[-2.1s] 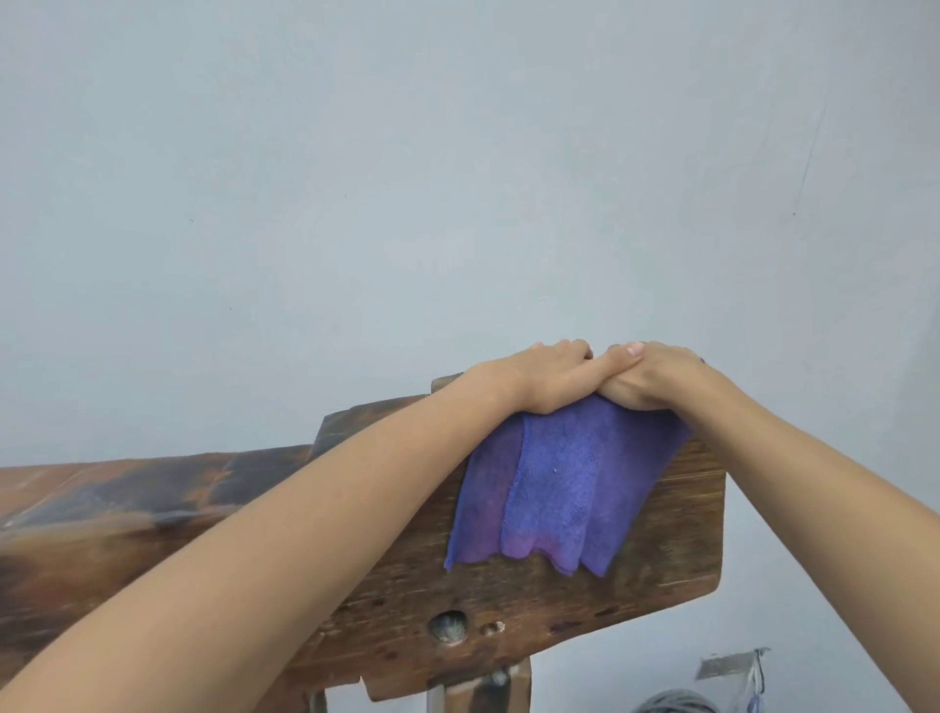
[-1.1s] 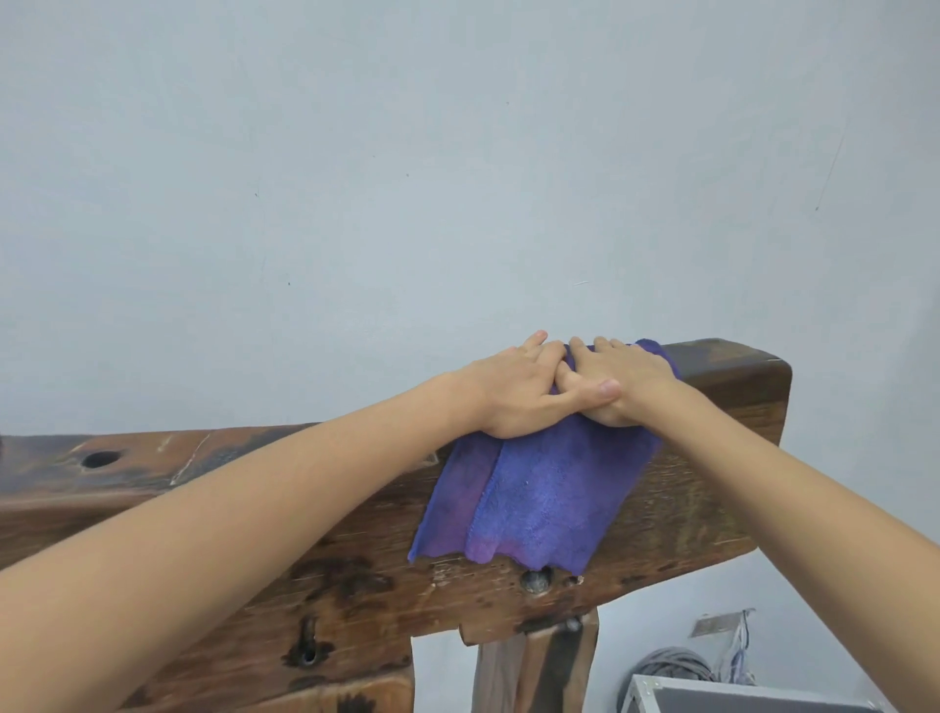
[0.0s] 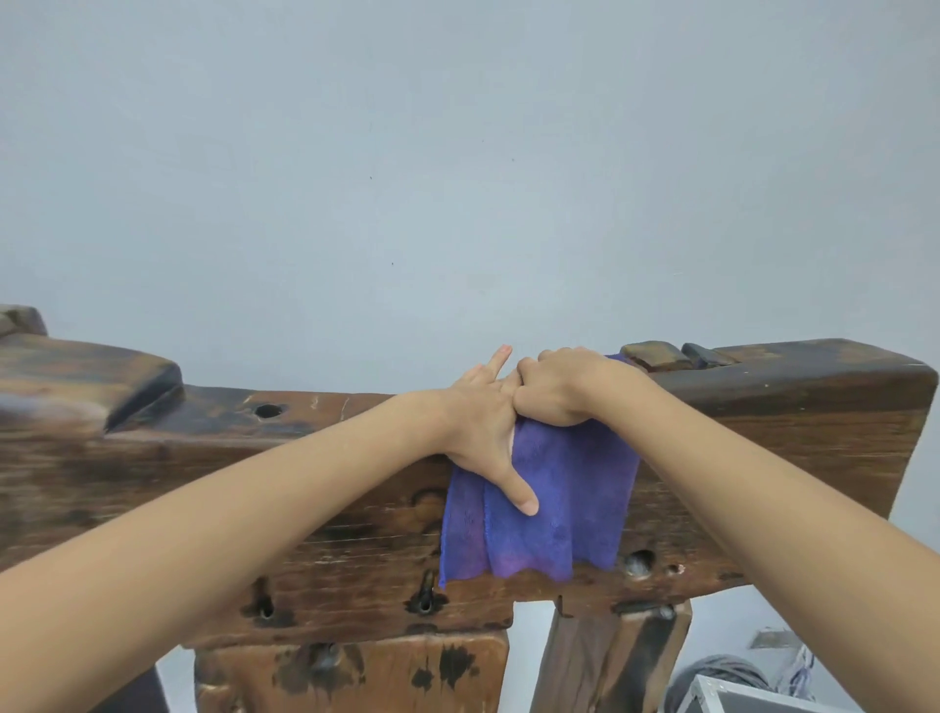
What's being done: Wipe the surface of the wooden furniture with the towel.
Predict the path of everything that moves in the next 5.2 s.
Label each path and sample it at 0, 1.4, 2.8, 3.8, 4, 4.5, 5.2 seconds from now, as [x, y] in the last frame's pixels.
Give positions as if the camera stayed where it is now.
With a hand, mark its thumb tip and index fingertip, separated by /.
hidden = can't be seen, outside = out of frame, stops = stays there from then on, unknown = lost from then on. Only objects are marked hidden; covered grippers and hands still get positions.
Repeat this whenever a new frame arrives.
purple towel: [540, 478] [412, 499] [196, 506] [45, 480] [34, 484] [59, 505] outside
left hand: [538, 510]/[556, 380] [412, 488]/[392, 362] [175, 489]/[157, 326] outside outside [88, 345]/[88, 372] outside/[2, 286]
right hand: [519, 383]/[525, 378] [384, 382]/[399, 411] [197, 369]/[206, 402] outside outside/[2, 239] [95, 383]/[97, 345] outside

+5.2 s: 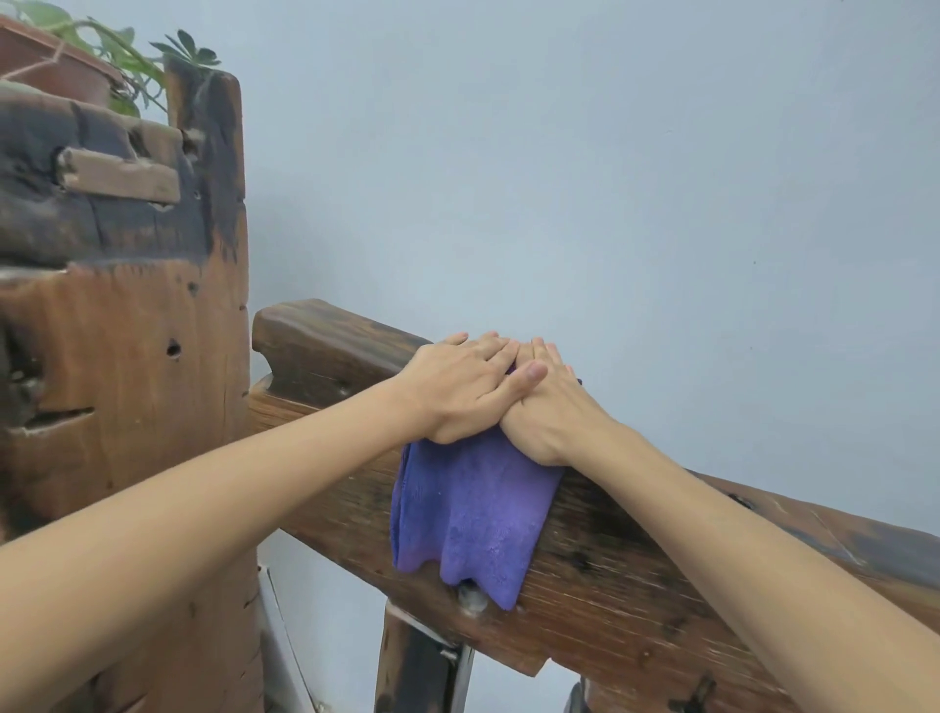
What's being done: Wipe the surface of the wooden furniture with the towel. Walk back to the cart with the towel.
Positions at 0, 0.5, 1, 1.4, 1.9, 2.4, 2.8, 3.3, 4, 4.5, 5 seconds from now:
purple towel: [476, 500] [410, 459] [358, 429] [316, 407] [298, 411] [293, 445] [311, 589] outside hidden hidden hidden
left hand: [539, 369]/[523, 346] [451, 324]/[450, 322] [385, 292]/[397, 312] [320, 263]/[349, 309] [274, 294]/[305, 308] [281, 375]/[284, 364] [374, 416]/[394, 401] [632, 630]/[655, 625] unknown
right hand: [498, 383]/[505, 336] [409, 346]/[398, 321] [352, 318]/[358, 309] [307, 299]/[315, 299] [267, 314]/[275, 299] [339, 410]/[273, 397] [390, 472]/[411, 413] [651, 643]/[663, 641] unknown

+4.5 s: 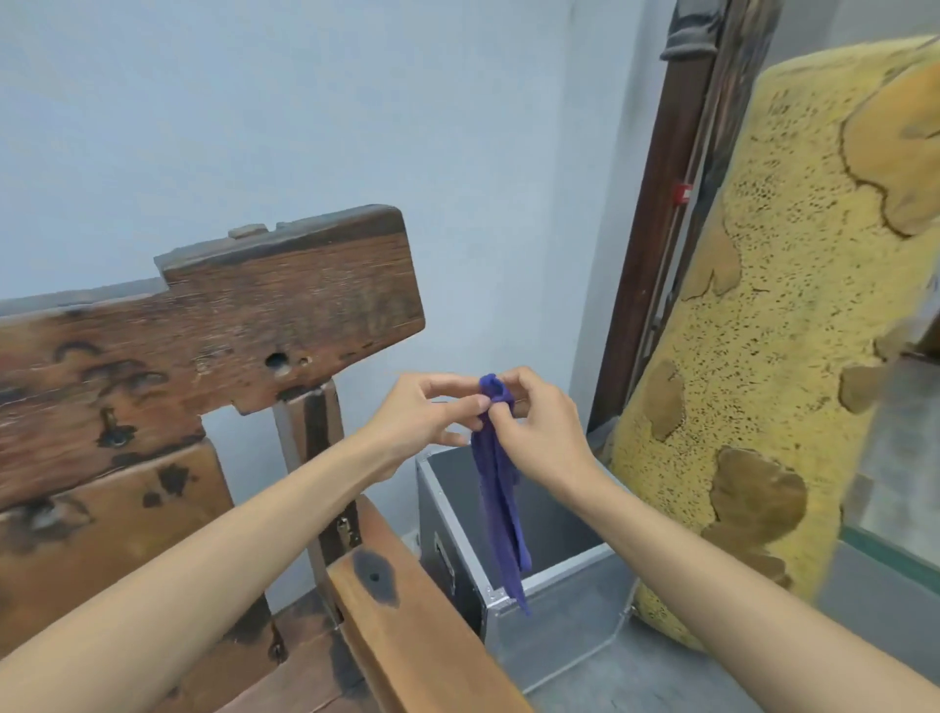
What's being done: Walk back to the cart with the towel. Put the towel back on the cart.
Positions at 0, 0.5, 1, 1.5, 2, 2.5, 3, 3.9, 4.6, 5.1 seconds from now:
purple towel: [502, 488] [584, 534] [836, 555] outside outside outside outside outside outside outside
left hand: [486, 403]/[494, 391] [615, 444]/[614, 438] [865, 499]/[865, 478] outside outside outside outside outside outside outside
right hand: [496, 400]/[487, 394] [621, 447]/[610, 435] [880, 485]/[862, 476] outside outside outside outside outside outside outside

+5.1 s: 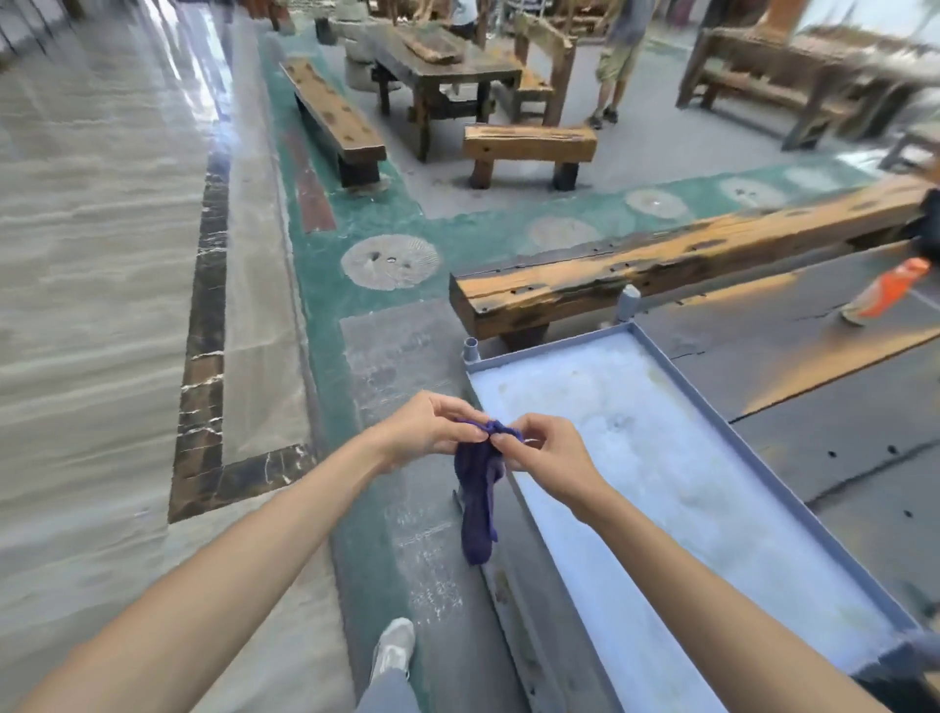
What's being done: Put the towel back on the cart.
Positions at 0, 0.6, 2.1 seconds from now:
purple towel: [477, 485] [542, 444] [595, 493]
left hand: [480, 440]/[490, 428] [567, 372]/[572, 378] [627, 395]/[630, 398]
right hand: [500, 440]/[509, 453] [616, 486]/[627, 500] [740, 565]/[737, 574]

